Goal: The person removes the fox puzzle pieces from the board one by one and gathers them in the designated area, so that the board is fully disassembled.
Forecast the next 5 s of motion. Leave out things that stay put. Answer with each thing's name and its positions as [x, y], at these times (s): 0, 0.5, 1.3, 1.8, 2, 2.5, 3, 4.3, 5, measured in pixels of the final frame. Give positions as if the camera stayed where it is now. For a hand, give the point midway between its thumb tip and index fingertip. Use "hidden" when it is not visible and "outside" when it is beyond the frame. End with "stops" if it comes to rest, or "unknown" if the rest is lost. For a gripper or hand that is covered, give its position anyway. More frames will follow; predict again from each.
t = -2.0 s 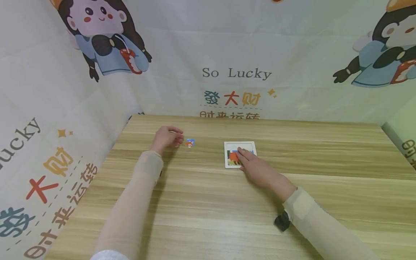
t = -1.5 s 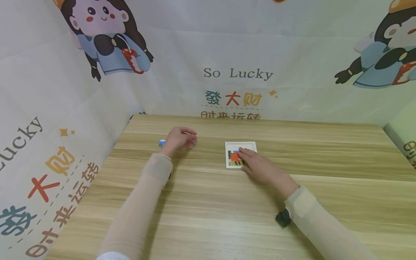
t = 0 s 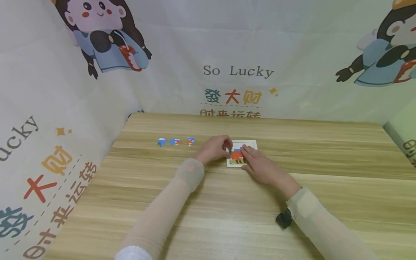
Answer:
orange and dark green puzzle piece: [233, 154] [233, 152] [201, 145] [162, 152] [157, 155] stops
left hand: [226, 150] [226, 150] [194, 139] [158, 146] [153, 149] [151, 151] [162, 145] [235, 152] [234, 147]

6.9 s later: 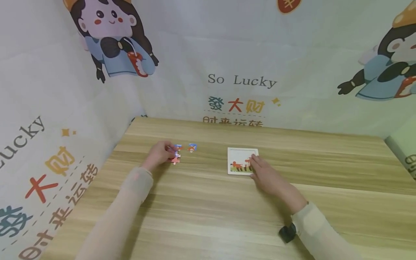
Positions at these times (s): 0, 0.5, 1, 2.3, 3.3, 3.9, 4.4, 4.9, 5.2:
blue, white and orange puzzle piece: [248, 160] [248, 160] [248, 160] [253, 161] [241, 151] [206, 155] [193, 160] stops
left hand: [174, 152] [177, 149] [220, 148] [242, 156] [232, 148] [200, 151] [188, 153] [197, 150] [214, 152]

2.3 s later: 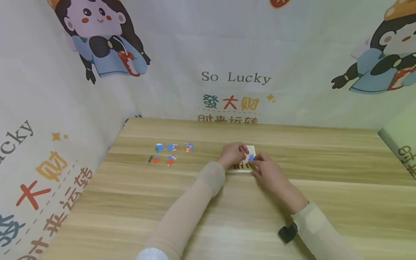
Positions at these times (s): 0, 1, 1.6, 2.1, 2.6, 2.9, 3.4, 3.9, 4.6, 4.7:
blue, white and orange puzzle piece: [250, 158] [237, 149] [202, 154] [189, 160] stops
left hand: [239, 154] [228, 146] [196, 150] [184, 153] [193, 150] [211, 151] [225, 160] [225, 162] [225, 160] [225, 158]

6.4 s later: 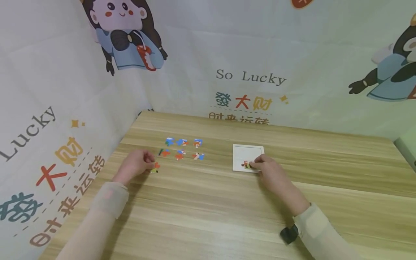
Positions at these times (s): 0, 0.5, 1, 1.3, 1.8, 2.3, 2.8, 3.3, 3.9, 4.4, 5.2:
green puzzle piece with fox legs: [247, 165] [247, 165] [247, 165] [247, 165] [247, 165] [251, 167] [252, 165] [244, 161] [198, 163] [177, 169] [176, 170]
left hand: [153, 162] [159, 153] [204, 147] [231, 155] [240, 163] [238, 163] [240, 162] [234, 157] [192, 157] [172, 164] [224, 153]

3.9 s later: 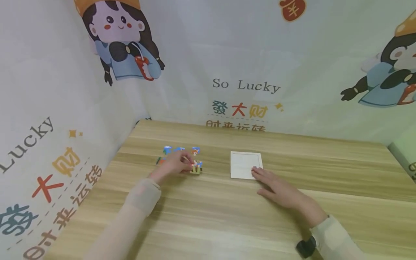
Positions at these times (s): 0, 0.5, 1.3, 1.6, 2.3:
green puzzle piece with fox legs: [196, 170] [175, 176] stops
left hand: [189, 164] [170, 171] [221, 160] [243, 166] [246, 169]

